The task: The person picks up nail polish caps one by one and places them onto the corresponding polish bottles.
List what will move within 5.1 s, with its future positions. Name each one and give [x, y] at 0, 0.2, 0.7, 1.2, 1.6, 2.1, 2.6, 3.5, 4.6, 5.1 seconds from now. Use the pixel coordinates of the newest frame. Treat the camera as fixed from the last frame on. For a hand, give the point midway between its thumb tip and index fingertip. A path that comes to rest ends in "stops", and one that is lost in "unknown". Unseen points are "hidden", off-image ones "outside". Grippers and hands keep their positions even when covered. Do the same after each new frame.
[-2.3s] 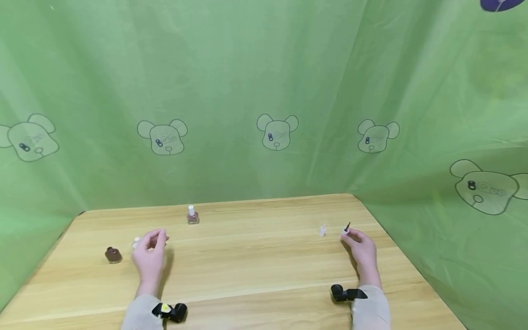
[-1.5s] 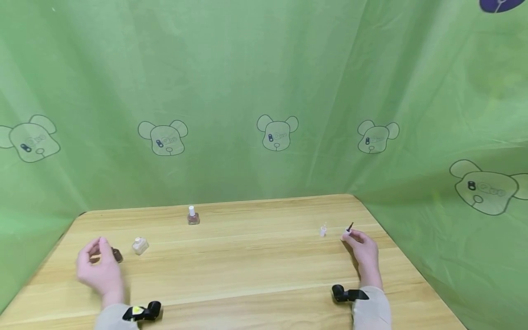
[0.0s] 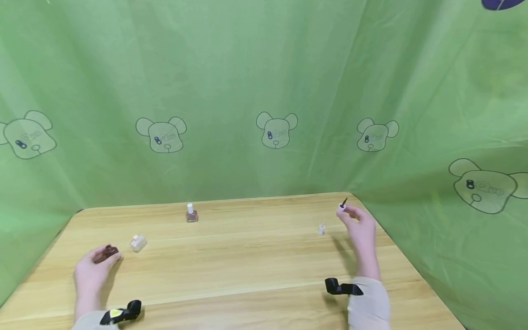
dark red nail polish bottle: [111, 253] [112, 252] [112, 250] [109, 244] [116, 232] [139, 225] [166, 221] [205, 227] [229, 240] [231, 242]
white cap with dark brush: [341, 208] [333, 207] [313, 207] [296, 212] [285, 217] [269, 226] [263, 229] [260, 230] [259, 230] [257, 234]
left hand: [128, 247] [130, 249] [130, 249] [126, 241] [134, 231] [158, 222] [183, 219] [224, 226] [248, 238] [249, 240]
right hand: [353, 207] [345, 206] [325, 207] [308, 211] [296, 216] [280, 225] [274, 227] [271, 229] [268, 231] [266, 234]

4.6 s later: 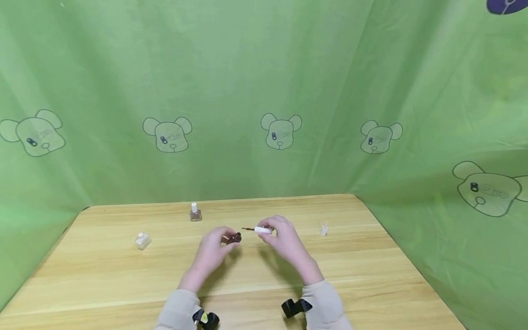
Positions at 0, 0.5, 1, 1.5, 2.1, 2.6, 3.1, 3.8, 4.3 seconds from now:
dark red nail polish bottle: [233, 239] [235, 241] [237, 242] [241, 244] [241, 245] stops
white cap with dark brush: [262, 230] [261, 234] [259, 235] [256, 238] [255, 240] [251, 232] stops
left hand: [251, 238] [253, 240] [255, 242] [259, 243] [260, 244] [262, 241] stops
right hand: [272, 230] [269, 234] [268, 235] [266, 239] [264, 241] [266, 224] [264, 224] [267, 228] [264, 222]

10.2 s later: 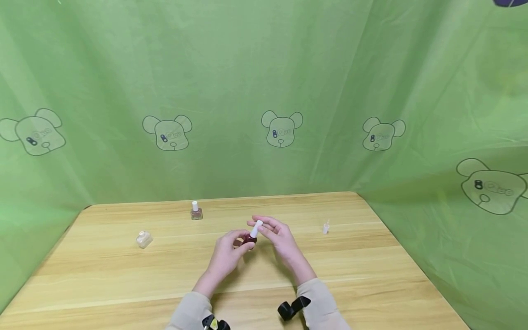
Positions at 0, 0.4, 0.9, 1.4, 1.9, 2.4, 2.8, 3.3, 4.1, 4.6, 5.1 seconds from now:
dark red nail polish bottle: [250, 240] [251, 241] [252, 242] [252, 242] [252, 242] [251, 241] [251, 240] [248, 236] [243, 216] [242, 208] [242, 206]
white cap with dark brush: [257, 228] [257, 229] [258, 231] [258, 231] [256, 229] [256, 229] [256, 228] [252, 225] [245, 206] [243, 198] [242, 197]
left hand: [267, 238] [267, 237] [268, 240] [268, 239] [267, 238] [267, 238] [267, 237] [264, 233] [258, 213] [257, 205] [257, 203]
right hand: [268, 221] [269, 222] [272, 226] [269, 222] [268, 224] [267, 224] [269, 222] [287, 212] [330, 201] [354, 202] [360, 211]

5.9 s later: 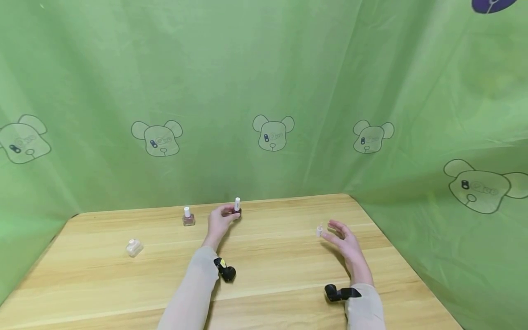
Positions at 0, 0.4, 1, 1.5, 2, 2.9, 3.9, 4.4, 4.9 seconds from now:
white cap with pale brush: [319, 232] [319, 232] [319, 230] [319, 229] [320, 230] [321, 228] [312, 222] [299, 220] [287, 223]
left hand: [251, 210] [251, 211] [250, 210] [243, 211] [233, 215] [208, 215] [169, 216] [153, 226] [148, 235]
right hand: [339, 225] [334, 227] [330, 229] [330, 229] [331, 229] [333, 227] [323, 220] [310, 220] [298, 222]

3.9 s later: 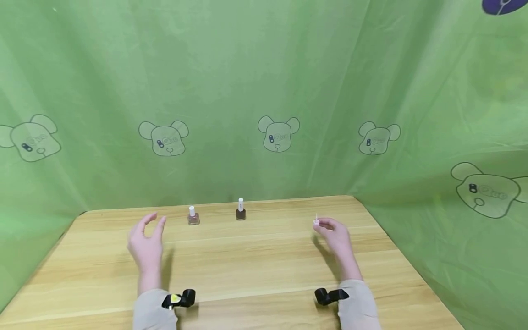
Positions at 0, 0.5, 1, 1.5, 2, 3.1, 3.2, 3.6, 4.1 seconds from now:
pale cream nail polish bottle: [140, 245] [140, 245] [140, 245] [139, 244] [141, 244] [183, 235] [187, 234] [198, 231] [213, 231]
white cap with pale brush: [316, 224] [303, 222] [291, 224] [285, 225] [281, 226] [274, 232] stops
left hand: [175, 215] [158, 225] [154, 233] [155, 239] [158, 240] [199, 231] [203, 230] [215, 228] [230, 227]
right hand: [327, 221] [315, 221] [302, 223] [296, 223] [291, 225] [283, 230] stops

